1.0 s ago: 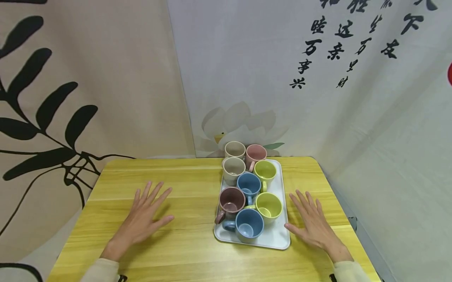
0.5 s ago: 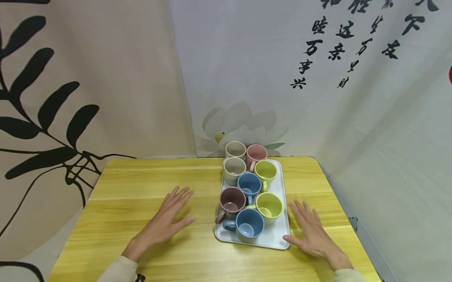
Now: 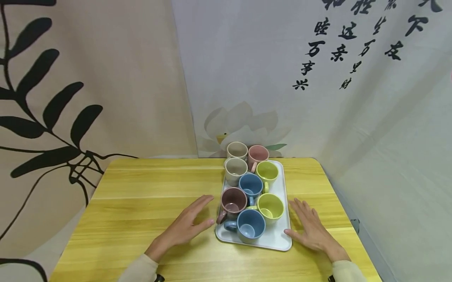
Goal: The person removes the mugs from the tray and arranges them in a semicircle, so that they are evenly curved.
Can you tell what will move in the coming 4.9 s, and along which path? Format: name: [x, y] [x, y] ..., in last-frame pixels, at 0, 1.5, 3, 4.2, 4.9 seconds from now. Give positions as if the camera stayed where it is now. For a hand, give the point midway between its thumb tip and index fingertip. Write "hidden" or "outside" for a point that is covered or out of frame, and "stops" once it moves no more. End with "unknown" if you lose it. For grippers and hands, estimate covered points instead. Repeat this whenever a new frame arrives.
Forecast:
mauve mug: [234, 204] [234, 203] [233, 203] [184, 187] [132, 191]
left hand: [209, 207] [221, 207] [222, 203] [173, 200] [124, 202]
right hand: [283, 215] [281, 194] unknown

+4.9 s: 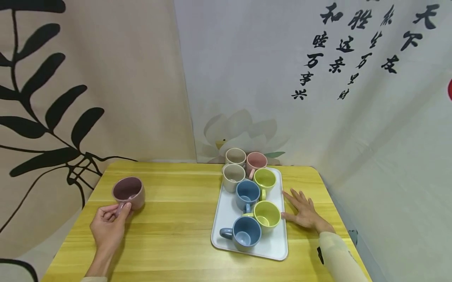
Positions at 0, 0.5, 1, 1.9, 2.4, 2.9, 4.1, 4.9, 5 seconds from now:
mauve mug: [129, 193] [103, 200] [92, 203] [87, 209] stops
left hand: [121, 205] [98, 210] [87, 214] [84, 221] [85, 221] [81, 218] [128, 188] [207, 213] [214, 219]

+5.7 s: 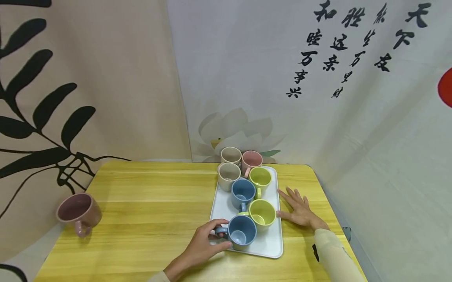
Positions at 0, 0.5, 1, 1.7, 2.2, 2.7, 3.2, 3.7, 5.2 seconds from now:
blue mug: [242, 232] [241, 231] [241, 232] [240, 232] [232, 227] [215, 218] [199, 209] [185, 199] [130, 186]
left hand: [226, 234] [224, 237] [223, 237] [222, 237] [214, 233] [197, 226] [183, 217] [170, 209] [124, 195]

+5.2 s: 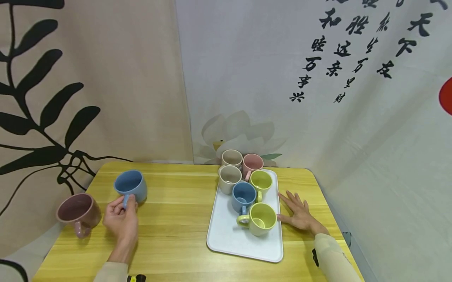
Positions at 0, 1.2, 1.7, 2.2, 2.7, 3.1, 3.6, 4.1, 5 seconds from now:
blue mug: [131, 187] [112, 189] [110, 188] [107, 190] stops
left hand: [125, 195] [110, 196] [109, 196] [106, 197] [106, 198] [107, 197] [107, 196] [135, 184] [209, 195]

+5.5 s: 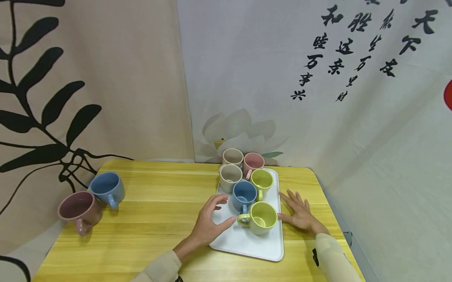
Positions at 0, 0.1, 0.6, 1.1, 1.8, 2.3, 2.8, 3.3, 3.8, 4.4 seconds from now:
yellow-green mug: [263, 217] [263, 217] [263, 217] [263, 217] [262, 219] [263, 221] [265, 226] [266, 229] [261, 221] [234, 198]
left hand: [228, 206] [230, 209] [239, 217] [246, 217] [247, 225] [249, 229] [249, 233] [247, 235] [240, 229] [216, 208]

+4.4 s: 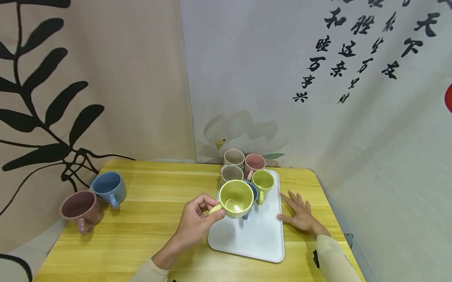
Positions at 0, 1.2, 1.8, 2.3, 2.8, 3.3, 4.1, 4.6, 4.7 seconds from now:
yellow-green mug: [236, 199] [180, 171] [165, 168] [162, 171] [155, 173] [145, 175] [139, 174] [136, 173] [135, 174]
left hand: [218, 209] [169, 185] [157, 180] [155, 181] [150, 183] [143, 182] [137, 182] [133, 181] [133, 181]

